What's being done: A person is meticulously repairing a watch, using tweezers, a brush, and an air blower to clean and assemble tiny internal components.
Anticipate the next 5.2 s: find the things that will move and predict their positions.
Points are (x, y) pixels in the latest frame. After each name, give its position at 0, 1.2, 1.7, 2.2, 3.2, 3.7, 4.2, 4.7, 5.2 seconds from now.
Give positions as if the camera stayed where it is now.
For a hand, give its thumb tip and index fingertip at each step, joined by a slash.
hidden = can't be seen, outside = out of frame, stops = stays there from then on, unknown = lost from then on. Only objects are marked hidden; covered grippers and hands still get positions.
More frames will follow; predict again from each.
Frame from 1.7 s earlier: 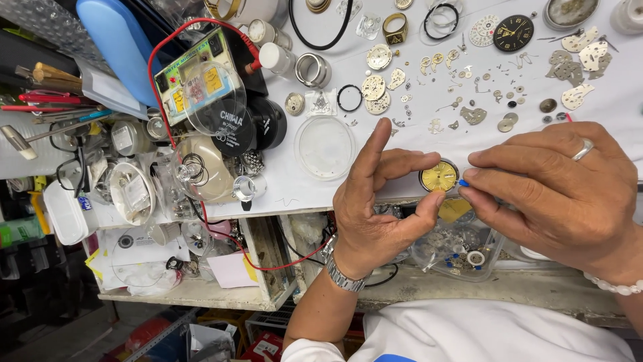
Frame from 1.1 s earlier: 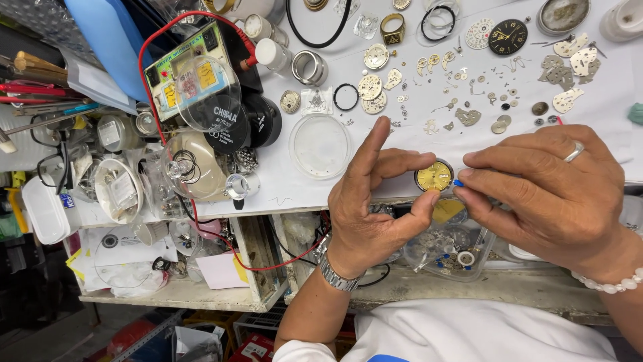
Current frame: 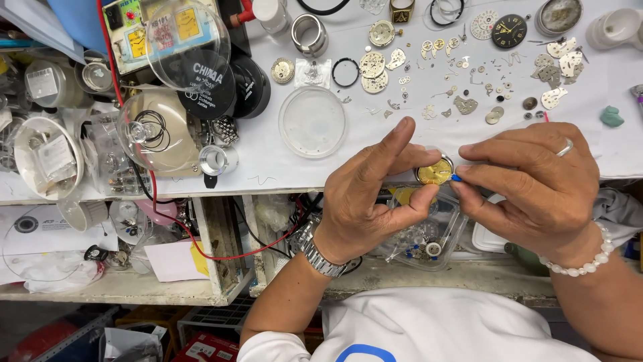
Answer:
metal tweezers: hidden hidden hidden hidden hidden hidden hidden (526, 129) (571, 107)
white date ring: (485, 25) (485, 25) (485, 25) (485, 25) (485, 25) (485, 25) (485, 25) (485, 25) (485, 11)
left hand: (437, 179)/(407, 129) (435, 176)/(406, 129) (435, 177)/(406, 128) (435, 176)/(406, 127) (434, 173)/(403, 98) (436, 174)/(412, 92) (440, 171)/(413, 97) (445, 170)/(409, 108) (449, 168)/(413, 108)
right hand: (456, 176)/(463, 169) (454, 175)/(465, 171) (454, 172)/(466, 171) (454, 172)/(464, 171) (488, 180)/(507, 166) unknown

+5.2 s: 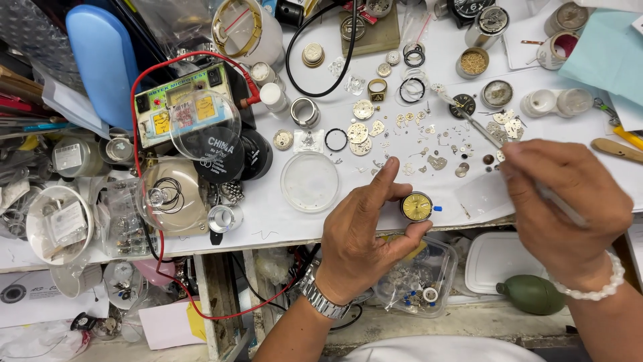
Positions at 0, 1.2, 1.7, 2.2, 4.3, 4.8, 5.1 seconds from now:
gold-dial watch movement with blue stem: (416, 207) (426, 194) stops
metal tweezers: (514, 161) (496, 295) (432, 278) (415, 354) (343, 293) (336, 283) (333, 280)
white date ring: (439, 92) (462, 232) (390, 228) (378, 230) (378, 230) (348, 225) (343, 225)
wooden-handled brush: (620, 151) (620, 151) (620, 151) (620, 151) (620, 151) (500, 138) (449, 133)
left hand: (427, 214)/(391, 168) (432, 205)/(398, 162) (350, 251)/(320, 241) (400, 313)/(405, 314) (358, 278)/(363, 271) (345, 274)/(354, 268) (343, 276)/(352, 269)
right hand: (507, 157)/(514, 148) (501, 303)/(498, 307) (437, 280)/(430, 286) (443, 358)/(435, 343) unknown

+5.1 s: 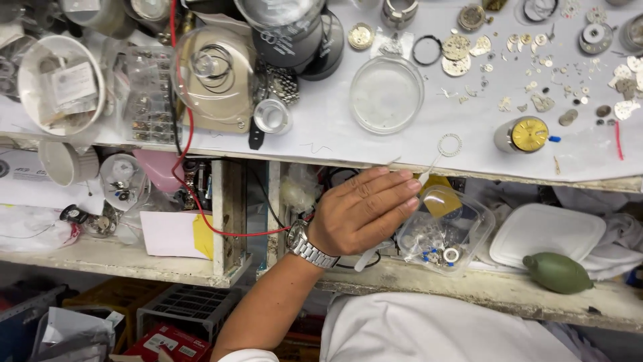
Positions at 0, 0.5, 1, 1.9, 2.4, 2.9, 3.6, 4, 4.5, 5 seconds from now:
metal tweezers: (396, 213) (393, 218) (392, 219) (393, 216) (394, 216) (393, 216) (392, 217) (383, 221) (392, 221) (389, 227)
white date ring: (449, 145) (440, 152) (437, 151) (438, 148) (438, 148) (438, 149) (440, 152) stops
wooden-handled brush: (549, 81) (463, 63) (536, 120) (526, 147) (517, 164) (519, 153) (578, 130) (477, 84) (570, 121) (520, 160)
left hand: (410, 210)/(421, 205) (404, 215)/(413, 211) (402, 213)/(412, 210) (405, 212)/(410, 209) (404, 210)/(412, 209) (403, 211)/(411, 209) (395, 213)/(411, 208) (393, 209)/(400, 207) (401, 213)/(410, 211) (402, 210)/(411, 210)

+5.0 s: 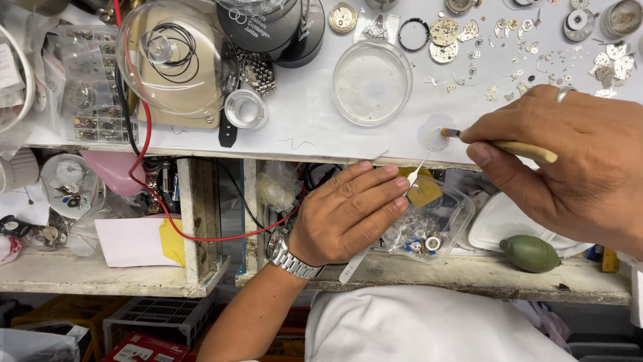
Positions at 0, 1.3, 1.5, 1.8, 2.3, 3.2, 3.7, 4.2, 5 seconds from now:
metal tweezers: (382, 223) (385, 215) (387, 212) (387, 214) (387, 213) (387, 213) (386, 214) (337, 184) (336, 197)
white date ring: (436, 140) (438, 139) (439, 137) (438, 138) (438, 139) (436, 136) (438, 139) (424, 138) (411, 132)
wooden-handled brush: (500, 145) (499, 139) (493, 135) (488, 142) (484, 142) (486, 126) (497, 143) (480, 112) (451, 59)
left hand: (394, 204)/(404, 204) (402, 203)/(404, 205) (401, 202)/(403, 205) (402, 202)/(403, 207) (403, 201)/(404, 206) (401, 204)/(402, 207) (401, 203)/(405, 205) (368, 178)/(359, 161) (365, 183)/(357, 174)
right hand: (478, 146)/(470, 129) (473, 138)/(472, 142) (468, 137)/(459, 134) (467, 143)/(463, 140) (465, 144)/(460, 140) (465, 127)/(459, 119) (475, 141)/(471, 139) unknown

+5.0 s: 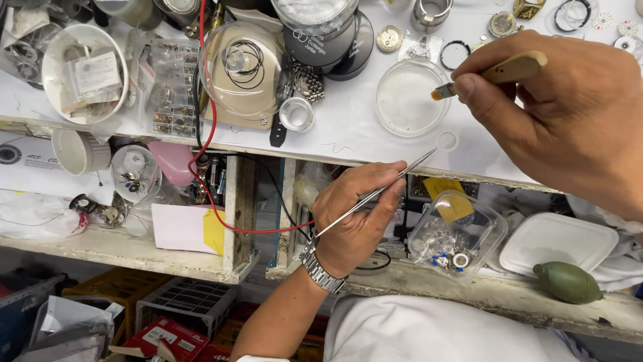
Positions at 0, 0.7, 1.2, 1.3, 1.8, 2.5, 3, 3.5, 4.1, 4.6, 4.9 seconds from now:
metal tweezers: (372, 195) (379, 196) (381, 196) (381, 196) (381, 196) (380, 195) (381, 197) (380, 197) (381, 197) (389, 220) (400, 215)
wooden-handled brush: (490, 76) (511, 115) (477, 118) (477, 118) (494, 133) (479, 142) (493, 134) (505, 116) (472, 127) (537, 108) (522, 107)
left hand: (400, 185)/(393, 175) (402, 185)/(398, 176) (403, 184)/(400, 174) (404, 184)/(400, 175) (404, 182)/(399, 177) (403, 181)/(399, 174) (403, 182)/(399, 177) (403, 183)/(399, 176) (403, 184)/(400, 177) (412, 200)/(411, 198) (418, 199)/(420, 199)
right hand: (465, 77)/(463, 81) (485, 118)/(487, 112) (462, 119)/(467, 117) (463, 121)/(465, 117) (481, 133)/(483, 129) (475, 142)/(470, 138) (481, 131)/(480, 131) (491, 117)/(490, 120) (464, 131)/(464, 132) (507, 105)/(504, 104) (489, 106)/(483, 114)

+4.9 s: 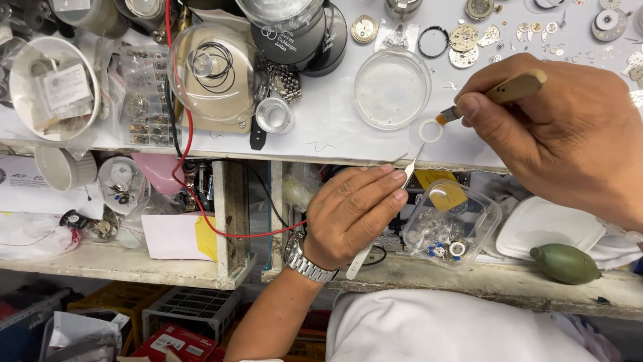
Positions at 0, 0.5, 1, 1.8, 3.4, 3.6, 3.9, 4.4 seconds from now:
metal tweezers: (385, 213) (390, 223) (395, 216) (394, 213) (452, 259) (477, 260) (546, 252) (495, 230)
white date ring: (430, 131) (438, 139) (439, 140) (440, 138) (521, 187) (551, 192) (642, 189) (570, 160)
wooden-handled brush: (492, 98) (513, 103) (476, 121) (485, 116) outside outside outside outside
green rubber air blower: (566, 263) (566, 263) (566, 263) (566, 263) (566, 263) (566, 263) (553, 258) outside
left hand: (402, 195)/(403, 195) (409, 203)/(409, 206) (408, 203)/(413, 206) (409, 203)/(411, 206) (464, 243)/(470, 250) (490, 246)/(498, 252) (559, 247)/(575, 251) (508, 222)/(520, 227)
right hand: (467, 94)/(462, 103) (476, 102)/(473, 109) (447, 128)/(452, 123) (460, 120)/(466, 120) outside outside (539, 276)/(550, 237) outside

